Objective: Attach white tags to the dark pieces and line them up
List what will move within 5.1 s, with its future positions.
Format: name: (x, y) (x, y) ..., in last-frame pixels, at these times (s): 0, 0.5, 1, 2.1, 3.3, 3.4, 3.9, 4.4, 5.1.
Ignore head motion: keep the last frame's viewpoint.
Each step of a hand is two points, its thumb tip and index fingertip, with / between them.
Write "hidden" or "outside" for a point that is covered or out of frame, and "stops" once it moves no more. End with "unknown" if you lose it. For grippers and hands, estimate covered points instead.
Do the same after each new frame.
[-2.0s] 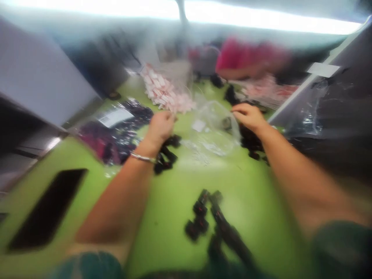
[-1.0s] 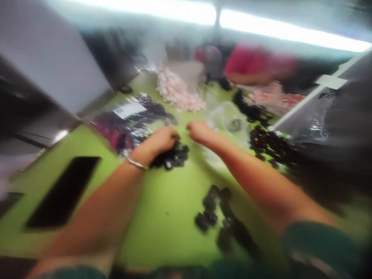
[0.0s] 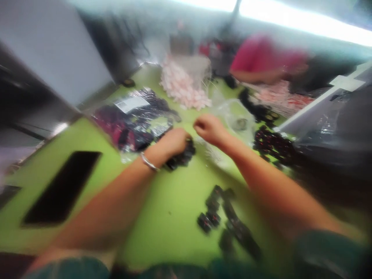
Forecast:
small black plastic piece: hidden (193, 134) (217, 161) (219, 163) (221, 161) (216, 152) (207, 144) (215, 153) (218, 157)
left hand: (188, 143)/(191, 143) (198, 139)/(201, 133) (219, 160)/(220, 154) (221, 164)/(222, 156) (222, 162)/(222, 155) (218, 153)/(216, 145) (212, 145)/(209, 138) (217, 154)/(218, 145) (219, 160)/(221, 151)
right hand: (198, 129)/(194, 132) (232, 155)/(231, 156) (225, 161)/(225, 163) (222, 164)/(222, 166) (224, 161)/(226, 164) (225, 158)/(226, 160) (215, 162)/(214, 164) (225, 158)/(224, 162) (222, 159)/(224, 163)

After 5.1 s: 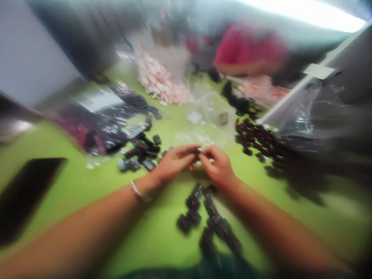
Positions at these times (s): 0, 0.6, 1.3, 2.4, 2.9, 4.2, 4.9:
small black plastic piece: (197, 154) (199, 155) (199, 158) (200, 159) (200, 159) (196, 191) (196, 191)
small black plastic piece: hidden hidden hidden hidden hidden (181, 144) (195, 155)
left hand: (198, 157)/(201, 147) (199, 158)/(201, 147) (202, 160)/(201, 151) (202, 161)/(203, 152) (202, 160)/(203, 151) (187, 148)/(186, 143) (198, 157)/(196, 147)
right hand: (201, 156)/(204, 160) (200, 155)/(203, 160) (201, 158)/(204, 160) (201, 158)/(205, 163) (201, 157)/(204, 162) (214, 157)/(211, 159) (210, 156)/(208, 158)

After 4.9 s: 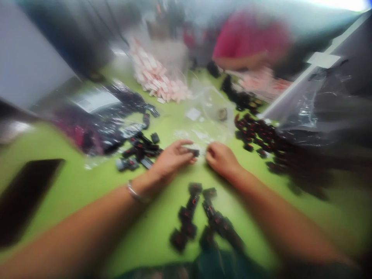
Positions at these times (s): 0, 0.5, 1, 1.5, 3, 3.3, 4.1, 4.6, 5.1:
small black plastic piece: (194, 153) (199, 158) (196, 155) (197, 157) (190, 146) (195, 151) (197, 155) stops
left hand: (196, 155)/(194, 145) (199, 159)/(202, 149) (197, 157)/(199, 147) (197, 159)/(200, 148) (193, 148)/(191, 139) (197, 153)/(197, 145) (198, 158)/(200, 149) (198, 157)/(199, 148) (201, 160)/(200, 151)
right hand: (209, 153)/(208, 155) (205, 156)/(205, 160) (208, 156)/(206, 159) (207, 156)/(205, 160) (203, 155)/(203, 158) (203, 154)/(202, 157) (202, 156)/(203, 159) (200, 153)/(201, 157) (201, 158)/(205, 161)

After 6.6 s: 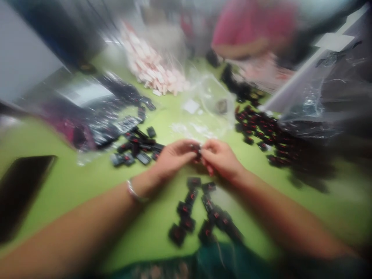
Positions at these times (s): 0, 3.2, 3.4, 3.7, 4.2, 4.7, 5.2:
small black plastic piece: (198, 153) (201, 183) stops
small black plastic piece: hidden (170, 152) (171, 149) (178, 148) (187, 144) (192, 148) (193, 150)
left hand: (200, 156)/(200, 145) (169, 146)/(172, 144) (170, 151)/(174, 150) (175, 151)/(183, 148) (192, 142)/(194, 136) (195, 149)/(198, 140) (195, 150)/(198, 142)
right hand: (200, 152)/(204, 154) (191, 148)/(192, 151) (194, 146)/(193, 148) (195, 147)/(193, 151) (195, 151)/(194, 153) (199, 146)/(199, 150) (196, 147)/(196, 152)

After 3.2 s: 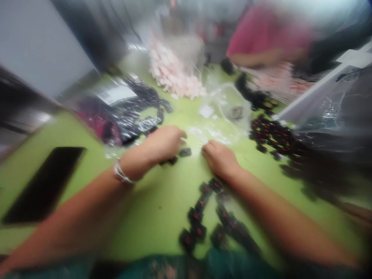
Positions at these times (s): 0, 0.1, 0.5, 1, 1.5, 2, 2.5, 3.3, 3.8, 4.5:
small black plastic piece: (185, 153) (187, 150) (194, 149) (205, 146) (209, 151) (209, 153) (209, 153) (208, 142) (204, 141) (209, 149)
left hand: (185, 147)/(187, 145) (186, 152)/(189, 151) (191, 152)/(198, 150) (210, 145)/(210, 140) (212, 152)/(214, 144) (212, 153)/(214, 146) (212, 154)/(214, 146) (208, 145)/(210, 136) (207, 143)/(207, 135) (212, 151)/(214, 142)
right hand: (205, 151)/(205, 153) (208, 149)/(206, 151) (210, 150)/(207, 153) (209, 154)/(207, 155) (216, 149)/(216, 154) (213, 151)/(212, 155) (212, 152)/(213, 155) (221, 142)/(224, 148) (210, 152)/(211, 154) (215, 146)/(215, 150)

